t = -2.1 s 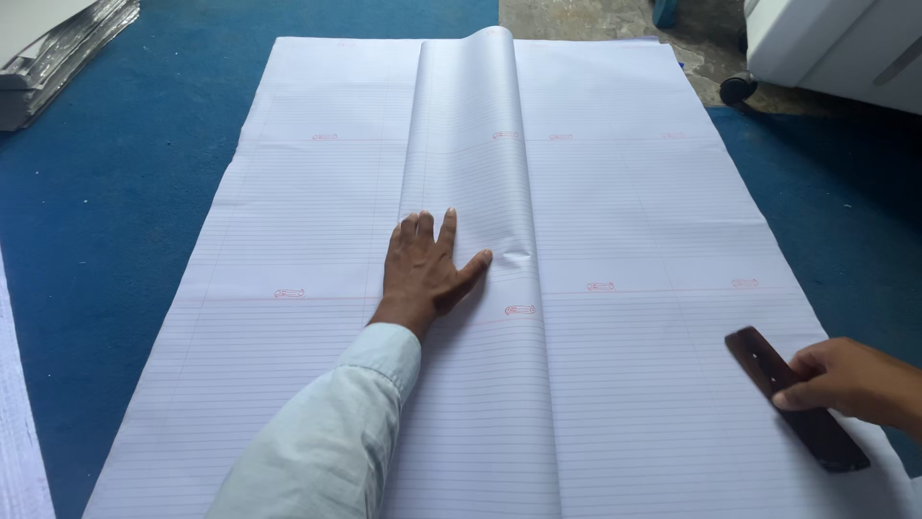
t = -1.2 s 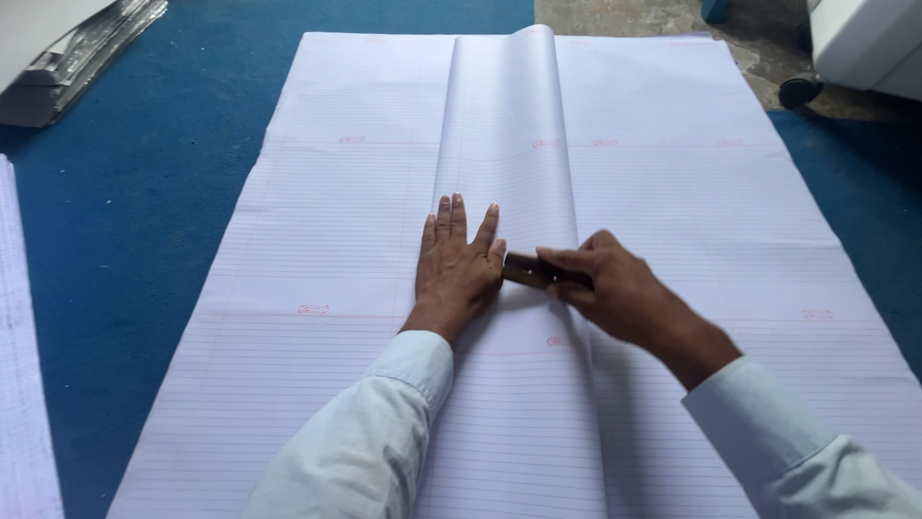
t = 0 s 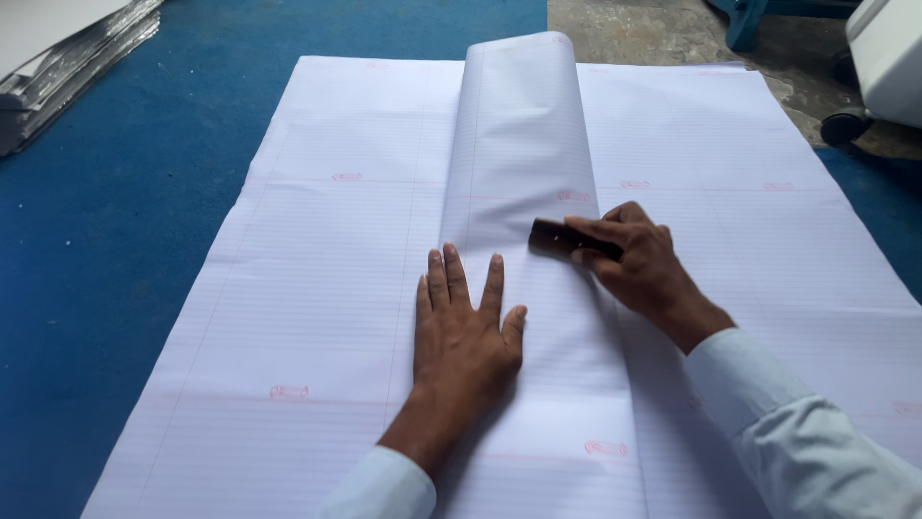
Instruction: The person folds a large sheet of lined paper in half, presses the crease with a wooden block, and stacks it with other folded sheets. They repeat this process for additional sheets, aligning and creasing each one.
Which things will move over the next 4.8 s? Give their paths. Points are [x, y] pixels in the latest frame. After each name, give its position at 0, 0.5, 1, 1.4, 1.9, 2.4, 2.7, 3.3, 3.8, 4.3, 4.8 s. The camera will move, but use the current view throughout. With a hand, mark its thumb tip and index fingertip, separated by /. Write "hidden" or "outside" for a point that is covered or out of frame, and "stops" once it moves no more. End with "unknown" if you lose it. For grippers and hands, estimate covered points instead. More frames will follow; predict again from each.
dark wooden block: [579, 244] [582, 198] [582, 144] [583, 117] [580, 94] [579, 87] [571, 96] [570, 122] [565, 144] [562, 190] [573, 246]
folded lined paper sheet: [526, 317] [528, 313] [527, 315] [530, 317] [530, 324] [525, 328] [520, 322] [514, 326] [510, 320] [506, 328] [512, 328]
left hand: [520, 308]/[493, 256] [523, 324]/[491, 267] [522, 337]/[494, 279] [519, 341]/[494, 288] [493, 341]/[481, 300] [501, 353]/[480, 304] [506, 344]/[482, 289] [500, 326]/[476, 274] [497, 312]/[471, 260] [495, 309]/[467, 261] [501, 309]/[463, 260]
right hand: [575, 260]/[568, 225] [577, 215]/[569, 183] [579, 158]/[573, 131] [578, 129]/[575, 106] [574, 106]/[579, 83] [577, 99]/[583, 79] [569, 107]/[575, 86] [568, 135]/[570, 112] [563, 156]/[565, 132] [560, 204]/[560, 178] [570, 259]/[567, 229]

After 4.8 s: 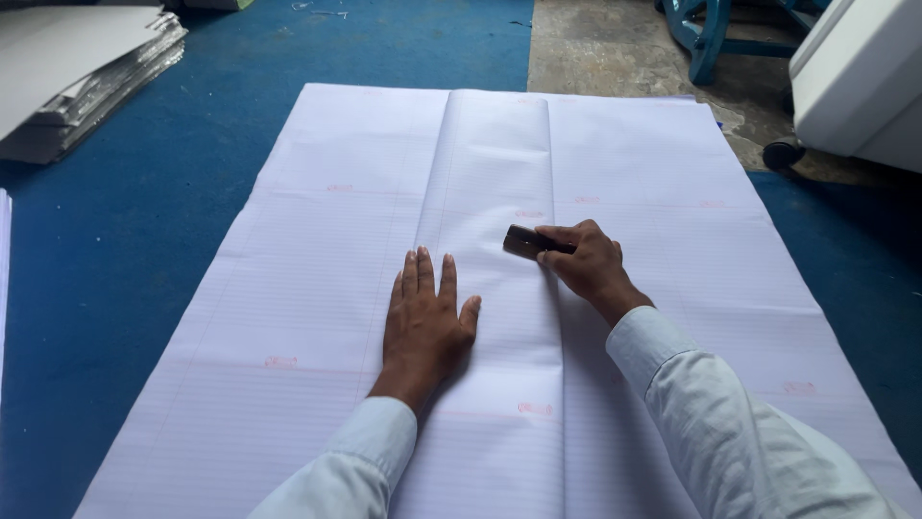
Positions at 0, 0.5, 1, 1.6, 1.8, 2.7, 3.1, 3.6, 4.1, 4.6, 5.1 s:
dark wooden block: [543, 247] [549, 296] [548, 328] [556, 370] [563, 385] [573, 516] outside outside outside outside outside
folded lined paper sheet: [487, 317] [485, 316] [482, 324] [486, 329] [488, 332] [492, 345] [495, 352] [500, 361] [502, 368] [504, 372] [503, 377]
left hand: [475, 298]/[444, 255] [469, 356]/[442, 303] [453, 456]/[415, 388] [456, 499]/[417, 423] [458, 502]/[420, 427] [455, 499]/[422, 425] [455, 497]/[424, 425] [451, 484]/[419, 419] [448, 484]/[415, 422] [441, 486]/[403, 425] outside/[470, 508]
right hand: [539, 258]/[539, 232] [546, 308]/[543, 279] [548, 340]/[543, 309] [553, 379]/[550, 344] [558, 394]/[555, 358] outside/[557, 471] outside outside outside outside outside

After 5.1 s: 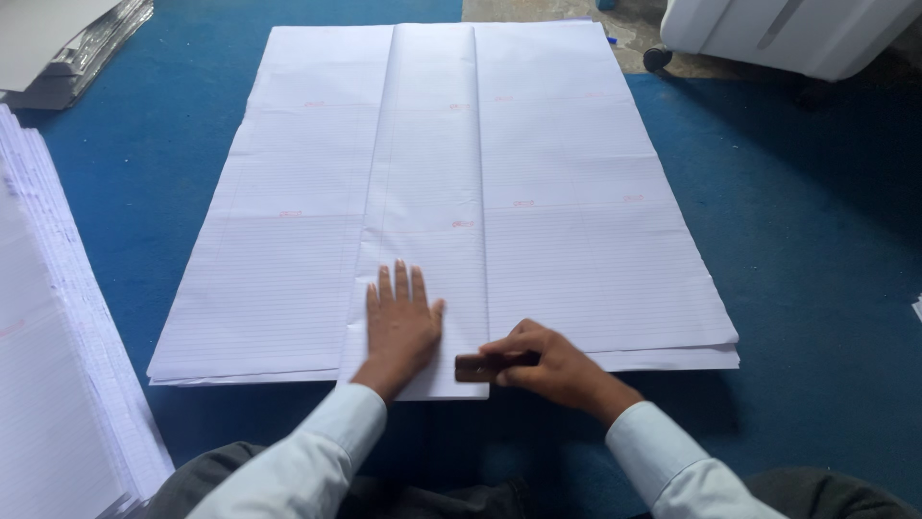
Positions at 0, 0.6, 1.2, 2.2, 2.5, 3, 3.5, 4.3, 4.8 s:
dark wooden block: [496, 368] [633, 270] [712, 276] [709, 290] [709, 290] [709, 290] hidden hidden hidden
folded lined paper sheet: [425, 176] [425, 171] [427, 167] [418, 175] [409, 175] [383, 176] [334, 170] [291, 196] [299, 221]
left hand: [443, 299]/[414, 264] [490, 326]/[464, 281] [481, 316]/[463, 273] [460, 244]/[450, 205] [443, 210]/[439, 201] [402, 181]/[396, 179] [334, 149]/[329, 147] [239, 167]/[235, 164] [246, 226]/[229, 220]
right hand: [501, 381]/[482, 355] [627, 273]/[622, 250] [717, 278]/[719, 257] [713, 278]/[723, 267] [686, 256]/[698, 238] [540, 240]/[542, 219] [405, 239]/[412, 229] [352, 245]/[365, 253] [335, 252]/[360, 265]

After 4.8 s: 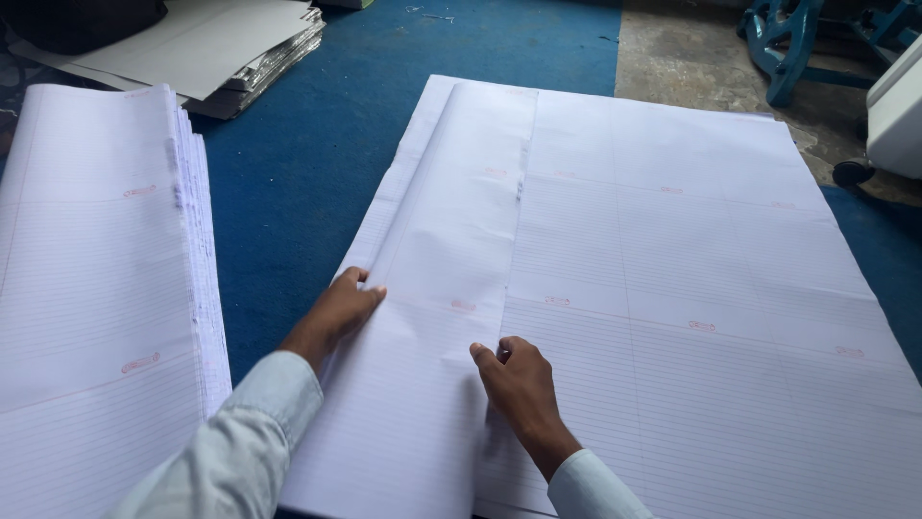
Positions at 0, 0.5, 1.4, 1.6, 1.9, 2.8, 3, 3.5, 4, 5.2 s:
folded lined paper sheet: [439, 296] [447, 299] [487, 316] [478, 311] [442, 292] [201, 279] [145, 280] [109, 370] [90, 375] [105, 347]
left hand: [384, 289]/[364, 274] [389, 295]/[387, 298] [449, 318]/[427, 304] [437, 308]/[418, 289] [392, 295]/[367, 271] [89, 287]/[43, 262] [19, 292]/outside outside outside [217, 333]/[229, 313]
right hand: [476, 346]/[493, 362] [492, 331]/[510, 365] [509, 345]/[519, 330] [501, 339]/[510, 320] [466, 325]/[475, 303] [205, 307]/[235, 268] [144, 307]/[175, 274] [120, 392]/[161, 361] [95, 404]/[151, 366] [342, 371]/[349, 370]

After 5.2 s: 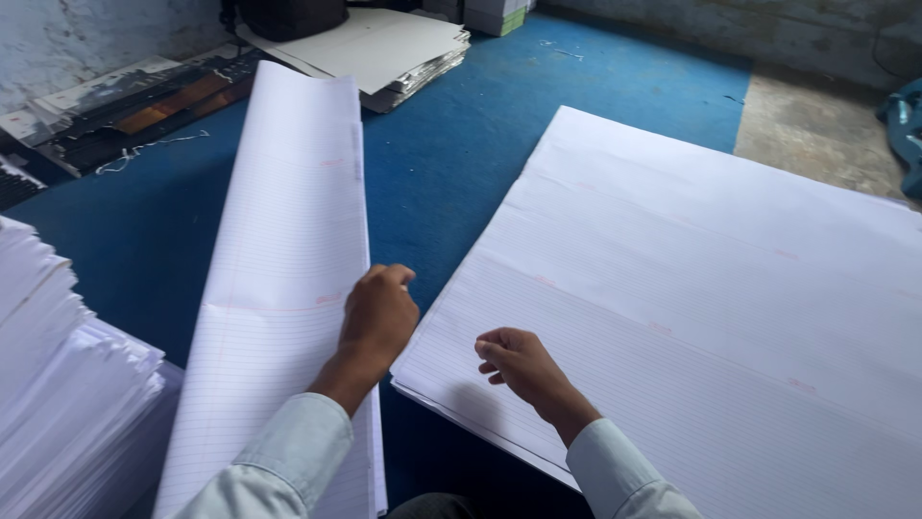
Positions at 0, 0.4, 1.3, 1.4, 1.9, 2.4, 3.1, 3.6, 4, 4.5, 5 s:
left hand: [401, 286]/[407, 274] [513, 384]/[516, 367] [582, 472]/[608, 449] [579, 479]/[602, 451] [588, 465]/[602, 445] [594, 439]/[591, 446] [537, 439]/[532, 418] [498, 404]/[456, 363] [461, 392]/[415, 356] [449, 388]/[447, 401] [442, 393]/[427, 394]
right hand: [479, 343]/[478, 347] [524, 378]/[523, 372] [653, 462]/[648, 448] [659, 473]/[657, 457] [663, 490]/[666, 465] [695, 503]/[683, 492] outside outside outside outside outside

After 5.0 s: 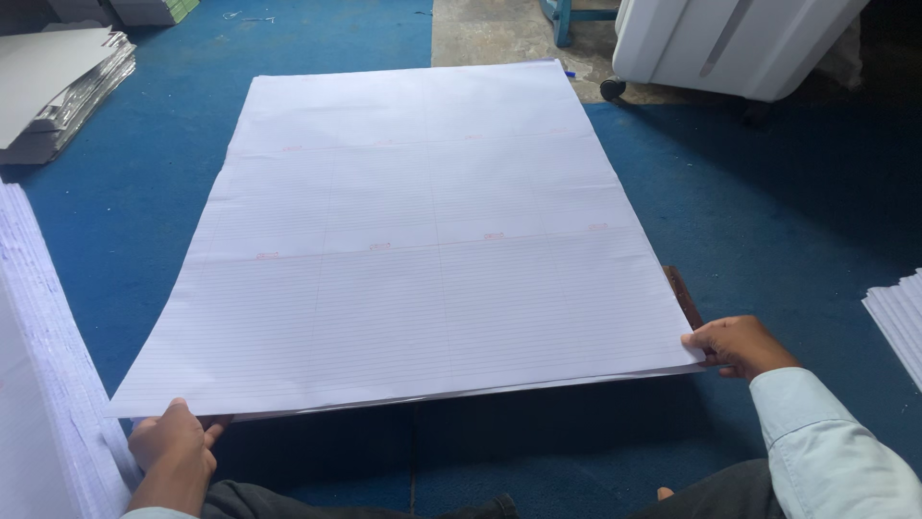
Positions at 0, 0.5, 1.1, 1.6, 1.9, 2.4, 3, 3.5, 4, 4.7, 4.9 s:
left hand: [179, 409]/[173, 417] [181, 406]/[171, 405] [181, 400]/[187, 405] [177, 401]/[181, 402] [178, 405]/[183, 411] [180, 416]/[179, 427] [195, 425]/[195, 429] [194, 408]/[188, 429] [202, 395]/[134, 387] [456, 388]/[446, 361] [494, 400]/[483, 363]
right hand: [685, 338]/[695, 338] [689, 341]/[700, 340] [688, 340]/[698, 340] [688, 342]/[699, 342] [689, 345]/[702, 341] [689, 345]/[718, 347] [695, 352]/[704, 356] [690, 346]/[702, 349] [679, 337]/[707, 353] [678, 341]/[697, 344] [680, 342]/[698, 345]

